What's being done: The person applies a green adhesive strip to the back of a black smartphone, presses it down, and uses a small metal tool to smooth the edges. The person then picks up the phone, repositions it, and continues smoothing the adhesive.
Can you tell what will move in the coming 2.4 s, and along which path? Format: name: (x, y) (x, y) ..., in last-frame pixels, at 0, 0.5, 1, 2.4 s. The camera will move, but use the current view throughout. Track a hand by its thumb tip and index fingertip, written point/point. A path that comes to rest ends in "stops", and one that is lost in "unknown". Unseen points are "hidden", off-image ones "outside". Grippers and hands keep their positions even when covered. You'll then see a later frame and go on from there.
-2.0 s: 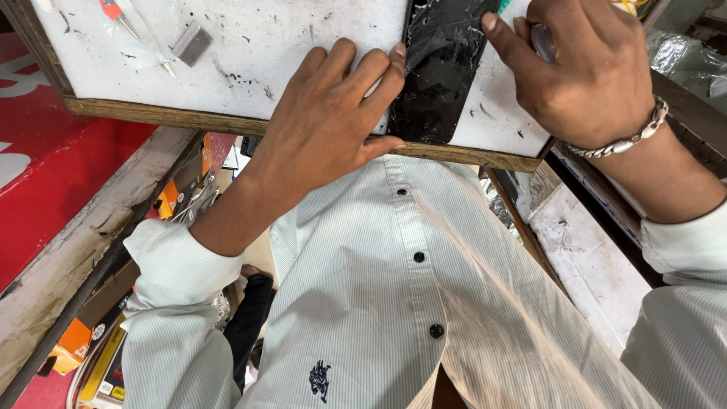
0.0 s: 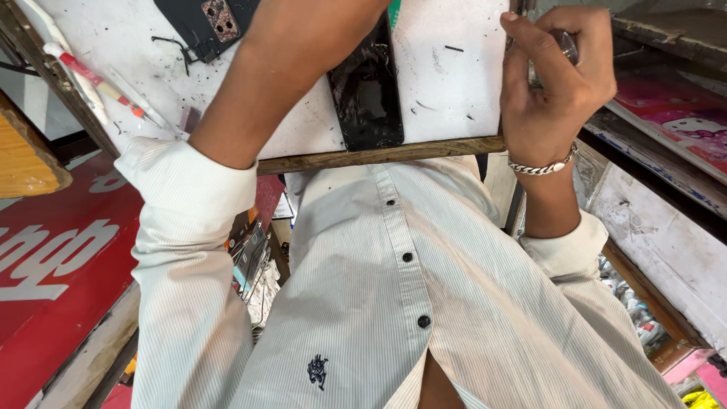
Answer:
green plastic card: (394, 13) (394, 13) (410, 39) (365, 128)
small round spool with green and white label: (557, 53) (551, 56) (518, 82) (390, 161)
right hand: (521, 36)/(510, 16) (513, 35)/(506, 16) (475, 60)/(481, 30) (355, 146)/(356, 161)

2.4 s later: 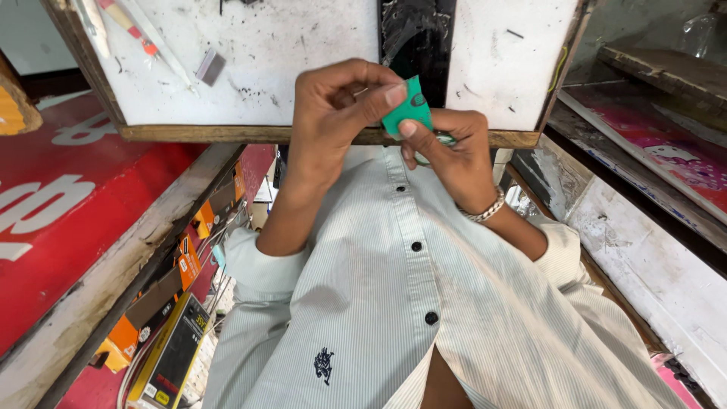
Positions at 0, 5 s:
black smartphone: (417, 45) (417, 70)
left hand: (398, 95)/(399, 87) (395, 21)/(388, 37)
right hand: (404, 124)/(396, 142) (410, 139)/(436, 79)

